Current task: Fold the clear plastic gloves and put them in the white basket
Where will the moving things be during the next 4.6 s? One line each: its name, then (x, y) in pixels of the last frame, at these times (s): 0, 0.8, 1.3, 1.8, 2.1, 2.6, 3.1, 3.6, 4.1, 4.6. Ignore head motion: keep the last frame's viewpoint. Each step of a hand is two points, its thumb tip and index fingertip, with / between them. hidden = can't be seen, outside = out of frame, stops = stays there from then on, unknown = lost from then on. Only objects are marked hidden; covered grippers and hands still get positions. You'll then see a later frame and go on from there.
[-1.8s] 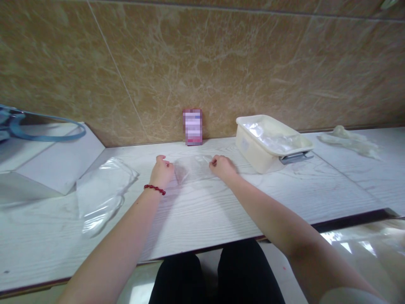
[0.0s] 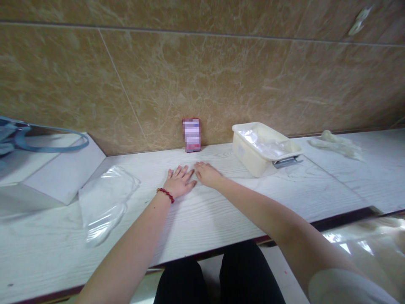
clear plastic glove: (197, 173) (202, 171) (204, 173) (203, 172) (197, 171) (199, 178) (200, 177) (202, 173) (234, 141) (266, 135)
left hand: (195, 181)/(193, 170) (203, 186)/(204, 185) (203, 182)/(203, 184) (199, 174)/(202, 171) (187, 165)/(194, 164) (190, 178)/(195, 169) (183, 168)/(187, 169) (193, 177)/(192, 169) (224, 152)/(222, 140) (260, 139)/(257, 132)
right hand: (196, 172)/(194, 165) (221, 180)/(217, 177) (215, 180)/(211, 175) (209, 172)/(208, 159) (210, 167)/(204, 165) (207, 172)/(205, 170) (213, 171)/(214, 169) (211, 165)/(209, 165) (247, 141)/(246, 127) (276, 136)/(274, 127)

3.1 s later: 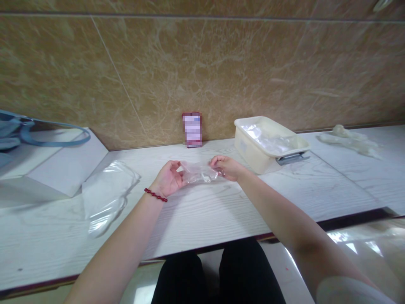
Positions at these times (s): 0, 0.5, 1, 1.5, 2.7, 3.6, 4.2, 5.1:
clear plastic glove: (199, 172) (201, 169) (234, 136) (269, 129) (267, 133) (268, 134) (269, 135) (265, 135)
left hand: (181, 163)/(186, 165) (191, 173)/(191, 164) (224, 147)/(221, 134) (264, 133)/(261, 126) (255, 133)/(252, 130) (258, 137)/(255, 132) (266, 143)/(260, 133) (254, 134)/(252, 131)
right hand: (213, 167)/(213, 165) (210, 160)/(209, 161) (249, 135)/(248, 120) (282, 130)/(280, 121) (288, 129)/(280, 132) (285, 138)/(279, 138) (278, 135)/(274, 135) (284, 131)/(276, 136)

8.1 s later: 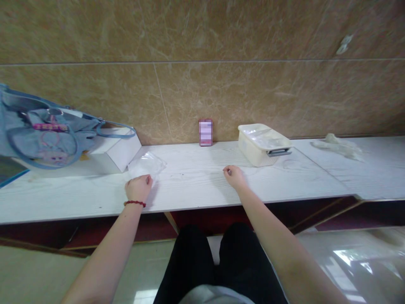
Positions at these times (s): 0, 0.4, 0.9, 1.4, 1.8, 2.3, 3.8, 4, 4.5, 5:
clear plastic glove: (147, 167) (147, 167) (148, 159) (147, 160) (144, 162) (142, 164) (97, 192) (77, 188) (65, 188) (166, 164)
left hand: (151, 177)/(149, 180) (159, 172)/(157, 173) (158, 167)/(156, 171) (151, 164)/(151, 167) (146, 163)/(144, 164) (149, 165)/(145, 164) (62, 207)/(62, 209) (22, 192)/(24, 196) (92, 155)/(93, 158) (168, 133)/(168, 134)
right hand: (226, 171)/(223, 172) (226, 173)/(223, 173) (198, 165)/(194, 166) (165, 161)/(162, 161) (156, 168)/(152, 164) (152, 167)/(147, 164) (159, 169)/(158, 169) (156, 165)/(156, 158) (118, 178)/(113, 170) (173, 160)/(179, 149)

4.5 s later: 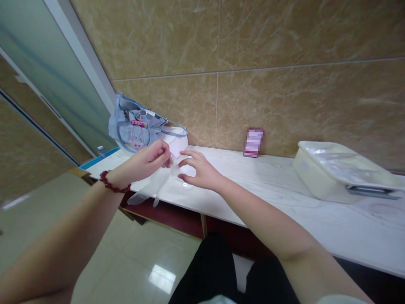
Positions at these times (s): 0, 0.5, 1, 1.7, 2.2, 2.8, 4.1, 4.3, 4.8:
clear plastic glove: (159, 182) (219, 173) (245, 167) (259, 153) (253, 178) (251, 185) (244, 181) stops
left hand: (169, 154)/(168, 156) (224, 142)/(224, 143) (245, 144)/(243, 143) (248, 147)/(246, 145) (240, 187)/(239, 186) (232, 191)/(233, 192) (237, 171)/(235, 172) (240, 174)/(237, 175) (231, 177)/(232, 174)
right hand: (180, 176)/(178, 167) (226, 170)/(231, 159) (269, 147)/(268, 148) (277, 152)/(275, 152) (261, 194)/(259, 192) (266, 212)/(265, 209) (239, 178)/(239, 170) (239, 180)/(237, 168) (242, 181)/(238, 181)

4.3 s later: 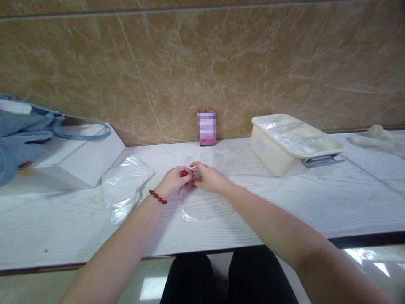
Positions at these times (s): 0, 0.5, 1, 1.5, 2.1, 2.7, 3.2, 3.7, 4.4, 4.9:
clear plastic glove: (201, 184) (201, 186) (201, 186) (202, 187) (202, 187) (211, 184) (213, 182) (217, 178) (216, 180) (215, 181)
left hand: (195, 175)/(192, 176) (184, 182)/(187, 176) (188, 188)/(191, 178) (187, 197)/(189, 178) (185, 192)/(184, 174) (206, 198)/(207, 180) (207, 173)/(208, 170) (221, 159)/(220, 159) (216, 168)/(213, 162) (210, 171)/(213, 168)
right hand: (196, 182)/(190, 167) (199, 182)/(194, 184) (204, 184)/(199, 185) (206, 183)/(205, 182) (210, 183)/(208, 178) (230, 165)/(232, 162) (226, 165)/(224, 159) (224, 170)/(217, 148) (227, 163)/(218, 153) (225, 177)/(220, 170)

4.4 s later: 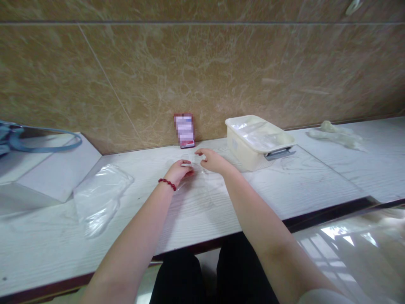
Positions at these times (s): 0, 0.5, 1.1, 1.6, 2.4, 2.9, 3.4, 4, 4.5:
clear plastic glove: (196, 180) (195, 181) (192, 181) (192, 183) (186, 188) (187, 188) (183, 169) (183, 169) (190, 169)
left hand: (195, 168)/(192, 163) (190, 172)/(193, 170) (179, 171)/(180, 164) (187, 178)/(188, 172) (164, 211)/(169, 207) (169, 207)/(173, 204) (167, 164)/(168, 165) (167, 166)/(168, 165) (189, 173)/(189, 165)
right hand: (204, 163)/(195, 155) (203, 176)/(199, 170) (206, 178)/(201, 170) (207, 179)/(201, 170) (211, 215)/(205, 191) (207, 191)/(203, 191) (198, 161)/(200, 162) (198, 161)/(200, 160) (196, 159)/(199, 156)

